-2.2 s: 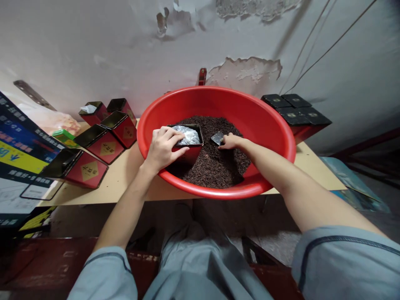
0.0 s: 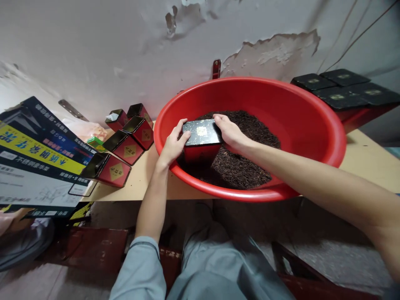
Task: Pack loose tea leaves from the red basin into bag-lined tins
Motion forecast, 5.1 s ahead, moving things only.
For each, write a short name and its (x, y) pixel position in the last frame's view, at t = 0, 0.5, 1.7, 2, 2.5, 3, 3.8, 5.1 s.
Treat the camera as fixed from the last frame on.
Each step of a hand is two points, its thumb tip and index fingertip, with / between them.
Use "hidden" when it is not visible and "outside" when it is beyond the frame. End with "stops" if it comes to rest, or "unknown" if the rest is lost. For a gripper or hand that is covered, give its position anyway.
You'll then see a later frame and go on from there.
red square tea tin: (202, 149) (199, 151) (251, 126) hidden outside outside hidden (391, 125)
black tin lid with gold emblem: (201, 132) (199, 134) (351, 78) hidden outside outside hidden outside
red square tea tin: (125, 148) (125, 148) (125, 148) (125, 148) (125, 148) (125, 148) (125, 148) (218, 117)
left hand: (190, 131)/(188, 120) (182, 127)/(185, 125) (230, 132)/(226, 82) outside (353, 157)/(376, 147) (367, 154)/(370, 158) (139, 133)/(138, 128) (204, 120)/(208, 118)
right hand: (212, 114)/(207, 116) (209, 120)/(202, 123) (257, 126)/(251, 72) unknown

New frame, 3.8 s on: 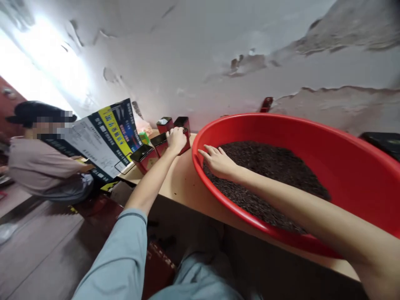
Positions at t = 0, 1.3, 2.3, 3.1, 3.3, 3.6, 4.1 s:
red square tea tin: (161, 144) (257, 145) (256, 157) (263, 166) (266, 169) (265, 172) (260, 172)
black tin lid with gold underside: hidden (267, 131) (319, 127) (307, 159) stops
clear plastic liner bag: hidden hidden (264, 153) (274, 155) (277, 155) (281, 156) (277, 153)
left hand: (183, 136)/(183, 133) (244, 143)/(248, 142) (250, 156)/(247, 159) (258, 172)/(252, 171) (261, 166)/(257, 167) (268, 161)/(268, 148) (254, 151)/(258, 150)
right hand: (206, 161)/(198, 151) (262, 152)/(266, 149) (349, 119)/(360, 98) unknown

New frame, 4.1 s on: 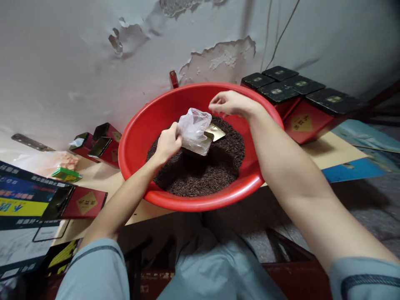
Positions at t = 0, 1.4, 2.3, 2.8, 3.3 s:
red square tea tin: (196, 150) (203, 152) (203, 160) (201, 156) (199, 153)
clear plastic liner bag: (195, 130) (204, 135) (204, 140) (201, 142) (199, 143)
left hand: (179, 137)/(181, 135) (196, 122)/(188, 116) (190, 144)/(197, 130) unknown
right hand: (199, 112)/(202, 111) (221, 135)/(217, 130) (213, 147)/(212, 140) unknown

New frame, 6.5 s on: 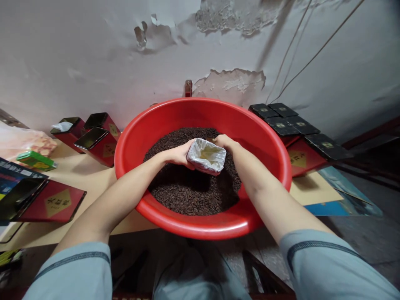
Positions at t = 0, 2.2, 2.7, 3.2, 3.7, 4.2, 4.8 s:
red square tea tin: (205, 159) (190, 151) (196, 150) (183, 134) (171, 141) (161, 146) (157, 149)
clear plastic liner bag: (206, 155) (200, 149) (204, 148) (189, 129) (172, 136) (164, 137) (161, 139)
left hand: (196, 171)/(205, 143) (186, 162)/(198, 137) (188, 157)/(200, 135) (179, 147)/(181, 118) (165, 157)/(168, 132) (174, 159)/(173, 121) (169, 161)/(172, 122)

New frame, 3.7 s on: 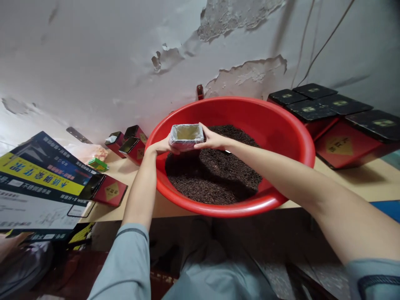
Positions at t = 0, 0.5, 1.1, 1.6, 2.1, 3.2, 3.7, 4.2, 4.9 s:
red square tea tin: (186, 140) (178, 144) (176, 148) (177, 149) (183, 153) (181, 156) (179, 157) stops
clear plastic liner bag: (187, 135) (180, 137) (178, 139) (180, 141) (182, 145) (183, 150) (176, 150) stops
left hand: (182, 153)/(185, 133) (189, 154)/(187, 122) (186, 157)/(187, 124) (185, 156)/(187, 123) (174, 147)/(191, 122) (184, 155)/(192, 130) (167, 158)/(182, 135) (180, 139)/(175, 133) (180, 140)/(177, 134)
right hand: (192, 147)/(194, 123) (187, 151)/(187, 141) (192, 157)/(189, 154) (200, 146)/(192, 145) (197, 158)/(187, 146) (204, 145)/(191, 144) (202, 153)/(193, 157) (202, 156)/(195, 161) (197, 154)/(192, 159)

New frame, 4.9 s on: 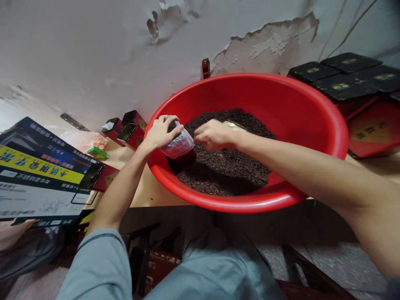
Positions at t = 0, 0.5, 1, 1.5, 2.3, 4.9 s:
left hand: (182, 126)/(179, 120) (181, 136)/(180, 125) (186, 137)/(179, 114) (173, 156)/(171, 137) (150, 115)/(150, 107) (176, 129)/(175, 131)
right hand: (201, 142)/(196, 148) (197, 133)/(186, 139) (206, 134)/(191, 135) (188, 144)/(180, 128) unknown

